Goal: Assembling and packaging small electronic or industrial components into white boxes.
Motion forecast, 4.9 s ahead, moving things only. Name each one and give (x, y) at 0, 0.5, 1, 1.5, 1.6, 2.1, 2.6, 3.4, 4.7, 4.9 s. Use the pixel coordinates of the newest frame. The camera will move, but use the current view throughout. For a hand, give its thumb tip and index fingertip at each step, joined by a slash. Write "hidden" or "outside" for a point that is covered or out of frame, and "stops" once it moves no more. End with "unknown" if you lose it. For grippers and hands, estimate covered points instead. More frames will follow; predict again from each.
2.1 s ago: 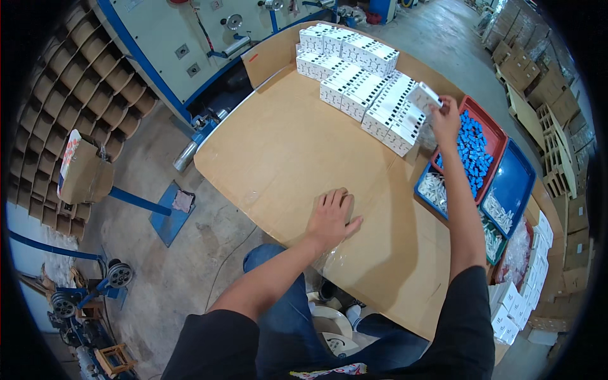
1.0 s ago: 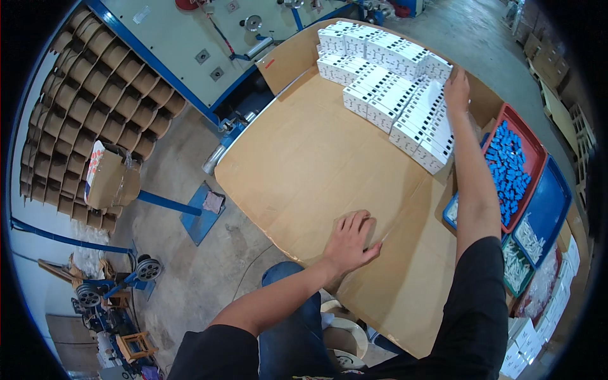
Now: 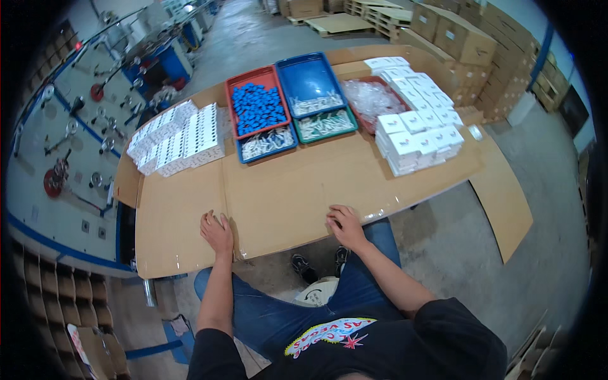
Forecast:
white square plastic housing base: (404, 148) (404, 148) (406, 149) (392, 191) (368, 214) (287, 251) (291, 255) (290, 253) (280, 248) (281, 247)
white square plastic cover: (403, 142) (403, 142) (405, 143) (397, 190) (374, 213) (290, 249) (293, 255) (291, 253) (282, 248) (284, 247)
left hand: (223, 216)/(212, 211) (278, 235)/(266, 224) (279, 237)/(267, 224) (286, 242)/(273, 228) (296, 241)/(290, 227) (286, 242)/(305, 234) (298, 241)/(315, 235) (294, 243)/(311, 236) (294, 257)/(284, 230) (296, 255)/(285, 229)
right hand: (331, 220)/(331, 214) (374, 177)/(368, 184) (397, 145)/(404, 153) (399, 196)/(394, 188) (380, 215)/(374, 204) (315, 246)/(320, 233) (305, 262)/(299, 236) (301, 263)/(298, 236) stops

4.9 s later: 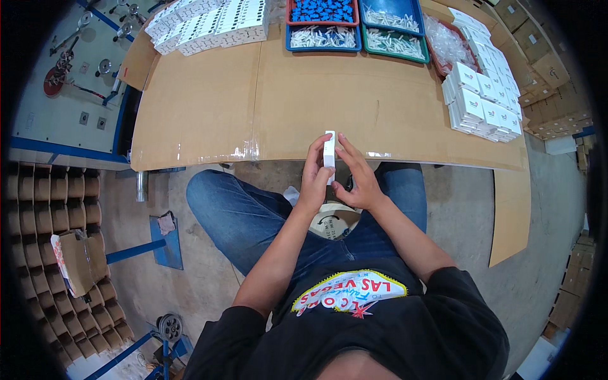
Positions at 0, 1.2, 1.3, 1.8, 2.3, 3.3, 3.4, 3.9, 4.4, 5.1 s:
left hand: (331, 169)/(328, 134) (329, 155)/(344, 156) (328, 156)/(343, 155) (325, 156)/(339, 154) (336, 158)/(327, 138) (340, 163)/(328, 135) (339, 164)/(329, 136) (322, 154)/(340, 155) (321, 155)/(336, 153) (334, 157)/(324, 133)
right hand: (336, 183)/(338, 147) (336, 174)/(340, 147) (336, 174)/(340, 148) (335, 173)/(334, 147) (337, 170)/(338, 142) (346, 155)/(337, 140) (342, 157)/(338, 141) (328, 178)/(333, 148) (332, 175)/(332, 147) (336, 169)/(338, 143)

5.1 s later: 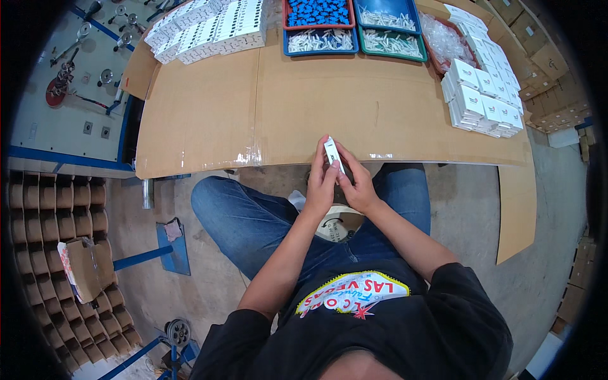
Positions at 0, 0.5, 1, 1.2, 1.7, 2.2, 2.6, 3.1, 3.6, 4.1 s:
left hand: (334, 160)/(324, 136) (335, 161)/(324, 138) (333, 163)/(324, 141) (332, 162)/(322, 140) (335, 162)/(329, 141) (333, 164)/(331, 145) (334, 166)/(331, 148) (335, 167)/(330, 148) (335, 166)/(330, 148) (311, 155)/(332, 150)

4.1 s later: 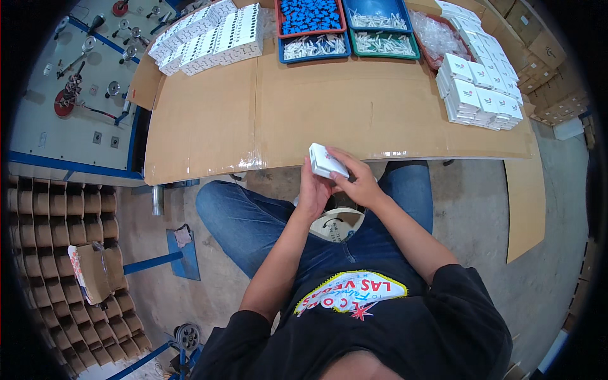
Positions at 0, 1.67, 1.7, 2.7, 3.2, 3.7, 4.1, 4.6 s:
white square plastic housing base: (322, 165) (314, 161) (314, 161) (343, 165) (326, 166) (323, 160) (322, 159) (323, 166)
white square plastic cover: (330, 160) (321, 161) (321, 161) (351, 162) (335, 166) (331, 164) (328, 163) (333, 163)
left hand: (308, 157)/(329, 152) (310, 154)/(319, 150) (310, 154)/(319, 150) (355, 182)/(337, 142) (319, 158)/(331, 155) (321, 157)/(322, 144) (324, 160)/(318, 141) (323, 164)/(319, 145)
right hand: (335, 175)/(330, 152) (334, 181)/(327, 160) (334, 181)/(327, 159) (353, 145)/(339, 152) (330, 185)/(332, 146) (325, 177)/(330, 150) (331, 173)/(328, 150) (341, 170)/(336, 149)

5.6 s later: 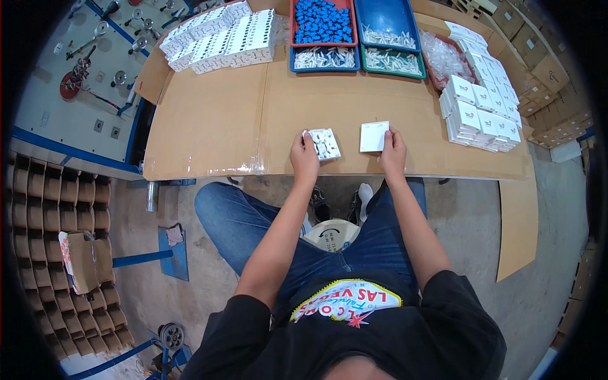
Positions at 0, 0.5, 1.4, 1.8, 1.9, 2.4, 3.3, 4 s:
white square plastic housing base: (324, 144) (324, 130) (320, 125) stops
white square plastic cover: (374, 137) (372, 126) stops
small clear plastic bag: hidden hidden hidden hidden hidden (431, 27) (327, 166) (326, 165)
left hand: (304, 134)/(304, 132) (336, 143)/(306, 121) (337, 143)/(307, 119) (337, 143)/(309, 122) (337, 144)/(308, 123) (338, 141)/(309, 119) (320, 162)/(320, 163) (319, 161)/(317, 161)
right hand: (385, 133)/(381, 129) (376, 140)/(381, 127) (431, 56)/(430, 57) (423, 30)/(428, 35) (421, 30)/(425, 38) (435, 27)/(436, 28) (337, 167)/(337, 165) (339, 165)/(336, 166)

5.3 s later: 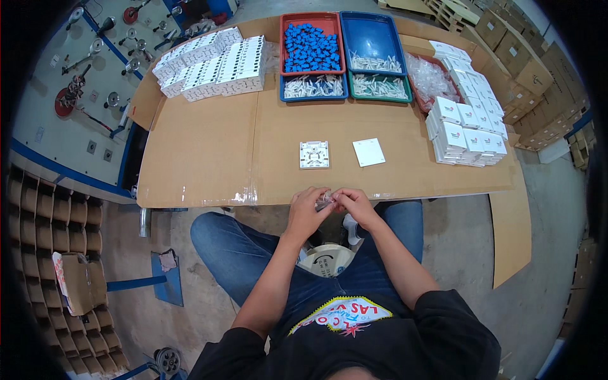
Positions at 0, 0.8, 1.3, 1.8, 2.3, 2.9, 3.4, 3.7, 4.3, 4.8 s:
small clear plastic bag: (325, 199) (329, 198) (326, 190) (330, 189) (322, 184) (315, 181) (313, 178) (316, 183) (313, 186) (310, 183)
small white plastic piece: hidden hidden hidden hidden (382, 78) (395, 80) (330, 157) (318, 170) (314, 187) (309, 192)
left hand: (332, 205)/(328, 191) (334, 202)/(331, 190) (335, 189)/(333, 183) (338, 188)/(337, 184) (327, 179)/(335, 181) (305, 168)/(326, 170) (304, 166)/(327, 169) (306, 169)/(330, 173) (305, 172)/(323, 176) (303, 172)/(322, 175)
right hand: (334, 196)/(330, 199) (344, 188)/(332, 196) (399, 96)/(398, 94) (389, 97)/(395, 94) (379, 80)/(381, 80) (392, 79)/(392, 78) (335, 155)/(332, 152) (323, 168)/(323, 167) (312, 172)/(315, 177) (316, 142)/(317, 149)

